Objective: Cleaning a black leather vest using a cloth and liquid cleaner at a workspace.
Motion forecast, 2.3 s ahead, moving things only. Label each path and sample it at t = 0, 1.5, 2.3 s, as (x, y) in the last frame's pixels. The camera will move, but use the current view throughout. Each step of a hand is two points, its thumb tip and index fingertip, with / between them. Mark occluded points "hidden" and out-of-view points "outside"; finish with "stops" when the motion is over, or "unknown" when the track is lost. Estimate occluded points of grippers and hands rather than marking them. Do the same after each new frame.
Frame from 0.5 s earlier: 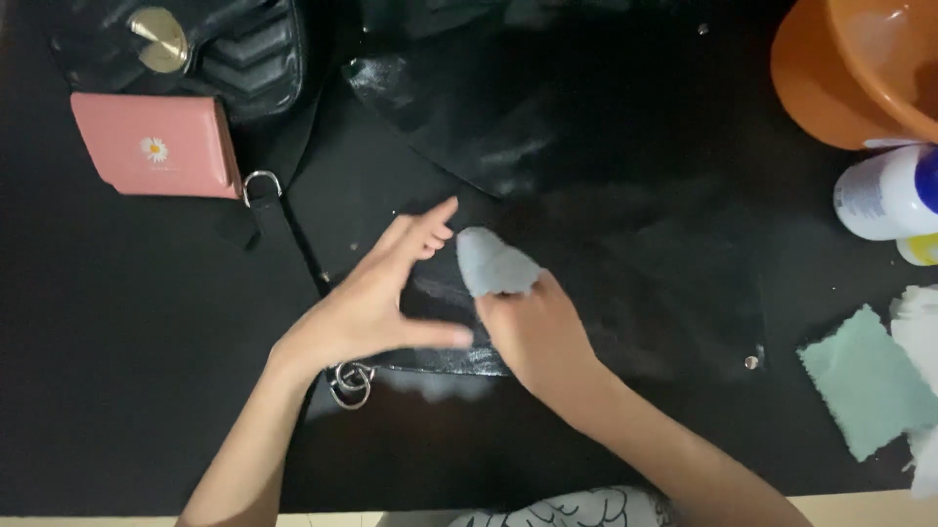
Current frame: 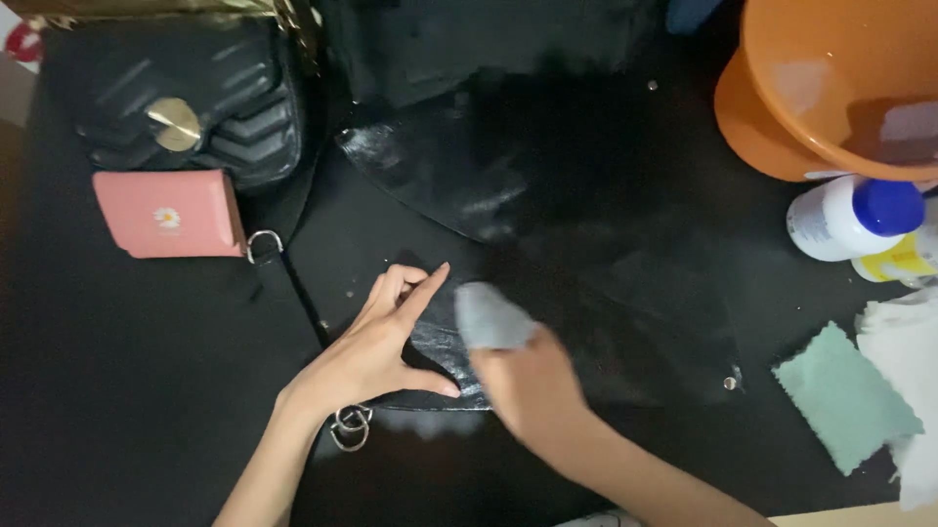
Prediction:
small grey cloth: (490, 318) (509, 286) (525, 304)
right hand: (498, 363)/(490, 364) (484, 313)/(500, 333) (515, 338)/(517, 334)

